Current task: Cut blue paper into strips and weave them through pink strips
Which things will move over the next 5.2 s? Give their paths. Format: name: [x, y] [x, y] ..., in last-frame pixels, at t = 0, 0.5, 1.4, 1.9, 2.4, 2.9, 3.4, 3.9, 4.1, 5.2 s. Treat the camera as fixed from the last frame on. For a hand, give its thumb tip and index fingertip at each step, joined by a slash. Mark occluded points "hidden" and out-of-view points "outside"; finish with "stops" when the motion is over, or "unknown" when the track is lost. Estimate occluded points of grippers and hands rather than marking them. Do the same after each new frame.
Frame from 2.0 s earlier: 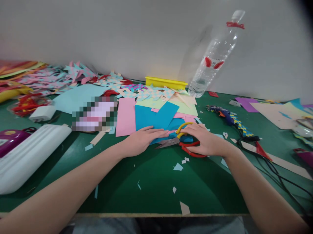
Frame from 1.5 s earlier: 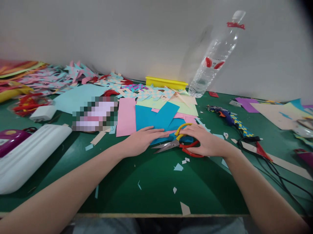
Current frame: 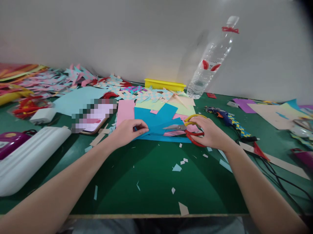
red and yellow scissors: [186, 128] [181, 135] [179, 141] [178, 142] [178, 142] [177, 142] [177, 142] [177, 143] stops
left hand: [149, 130]/[147, 131] [152, 133]/[151, 132] [152, 137]/[160, 133] [153, 137]/[161, 131] [154, 141]/[161, 140] [150, 137]/[162, 141] [149, 138]/[162, 141] [150, 137]/[162, 140] [151, 136]/[162, 134] [150, 140]/[159, 139]
right hand: [190, 135]/[187, 124] [187, 145]/[181, 130] [186, 149]/[179, 136] [183, 150]/[177, 136] [184, 150]/[177, 137] [184, 150]/[176, 136] [184, 150]/[176, 136] [184, 151]/[176, 137] [183, 151]/[175, 138] [182, 152]/[173, 138]

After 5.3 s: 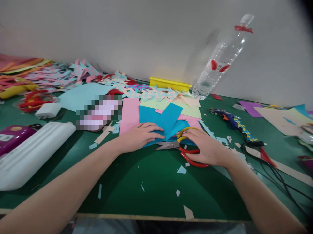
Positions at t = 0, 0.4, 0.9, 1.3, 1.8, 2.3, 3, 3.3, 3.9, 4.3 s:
red and yellow scissors: [179, 145] [178, 145] [176, 145] [172, 145] [170, 144] [168, 145] [167, 145] [166, 146] [163, 147] [160, 148]
blue paper strip: [167, 139] [166, 139] [165, 139] [164, 138] [163, 135] [161, 133] [160, 133] [160, 133] [159, 135] [157, 136]
right hand: [187, 154]/[179, 139] [185, 154]/[177, 140] [185, 154]/[176, 140] [179, 153]/[173, 140] [176, 154]/[171, 140] [175, 154]/[169, 140] [174, 154]/[168, 141] [173, 154]/[167, 140] [171, 156]/[164, 142] [167, 157]/[163, 143]

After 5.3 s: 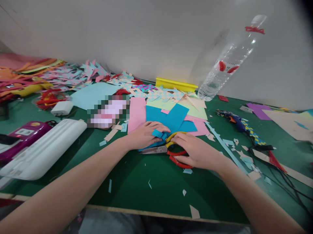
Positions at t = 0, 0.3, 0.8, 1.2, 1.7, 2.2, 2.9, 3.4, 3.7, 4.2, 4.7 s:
red and yellow scissors: [168, 149] [168, 149] [169, 153] [196, 128] [205, 120] [210, 122] [214, 125] stops
blue paper strip: [163, 136] [164, 136] [163, 138] [168, 136] [171, 135] [174, 135] [171, 134] [173, 121] [168, 120] [167, 120] [158, 123]
blue paper strip: hidden hidden hidden [178, 140] [182, 139] [182, 140] [175, 139] [176, 126] [171, 120] [168, 124] [162, 124]
left hand: [163, 140]/[170, 133] [163, 140]/[171, 133] [162, 139]/[171, 134] [163, 139]/[169, 136] [165, 138]/[167, 134] [167, 146]/[168, 137] [165, 139]/[165, 138] [166, 136]/[168, 123] [162, 126]/[162, 124] [159, 125]/[159, 122] [158, 127]/[156, 126]
right hand: [174, 158]/[170, 145] [174, 157]/[171, 145] [177, 161]/[172, 149] [198, 136]/[195, 127] [206, 126]/[210, 122] [207, 126]/[206, 120] [181, 141]/[175, 131] [185, 123]/[179, 118] [182, 118]/[177, 111] [191, 118]/[189, 108] [183, 128]/[179, 114]

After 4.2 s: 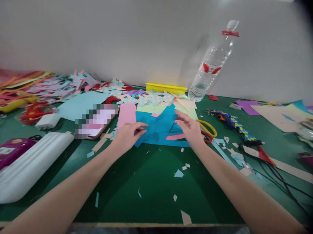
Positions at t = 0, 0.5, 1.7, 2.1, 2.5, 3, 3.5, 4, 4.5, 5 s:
blue paper strip: [156, 125] [147, 129] [151, 126] [153, 127] [154, 127] [155, 131] stops
right hand: [178, 121]/[175, 111] [170, 132]/[165, 118] [181, 140]/[179, 114] [157, 147]/[150, 131] [162, 143]/[156, 126] [167, 134]/[176, 112] [165, 133]/[165, 131] stops

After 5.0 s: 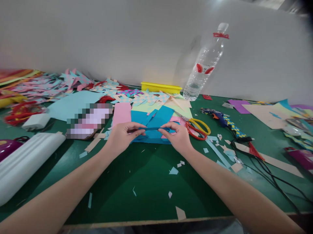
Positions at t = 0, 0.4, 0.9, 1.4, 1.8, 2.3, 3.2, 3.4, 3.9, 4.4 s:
blue paper strip: [152, 128] [151, 128] [150, 126] [151, 125] [151, 124] [137, 114] [140, 115] stops
blue paper strip: [148, 123] [148, 123] [148, 123] [148, 123] [148, 123] [148, 123] [142, 126] [144, 122] [151, 129] [153, 134]
left hand: [145, 131]/[145, 128] [144, 129]/[144, 127] [142, 127]/[141, 125] [141, 126]/[139, 124] [141, 125]/[139, 124] [128, 117]/[127, 114] [135, 128]/[134, 131] [137, 125]/[136, 129] [145, 133]/[147, 133] [146, 135]/[148, 133]
right hand: [160, 130]/[161, 129] [160, 130]/[160, 129] [161, 129]/[161, 127] [162, 128]/[162, 125] [165, 125]/[164, 125] [171, 122]/[168, 119] [169, 124]/[166, 120] [166, 128]/[161, 119] [165, 129]/[159, 119] [161, 137]/[159, 138]

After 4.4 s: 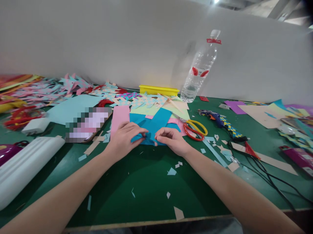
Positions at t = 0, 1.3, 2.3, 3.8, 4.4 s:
blue paper strip: [151, 136] [150, 130] [151, 130] [150, 127] [150, 127]
left hand: [144, 137]/[146, 135] [144, 133]/[142, 129] [143, 132]/[142, 129] [139, 129]/[140, 127] [139, 128]/[139, 127]
right hand: [158, 138]/[157, 139] [160, 131]/[158, 129] [160, 131]/[160, 129] [160, 129]/[161, 127] [161, 128]/[161, 127]

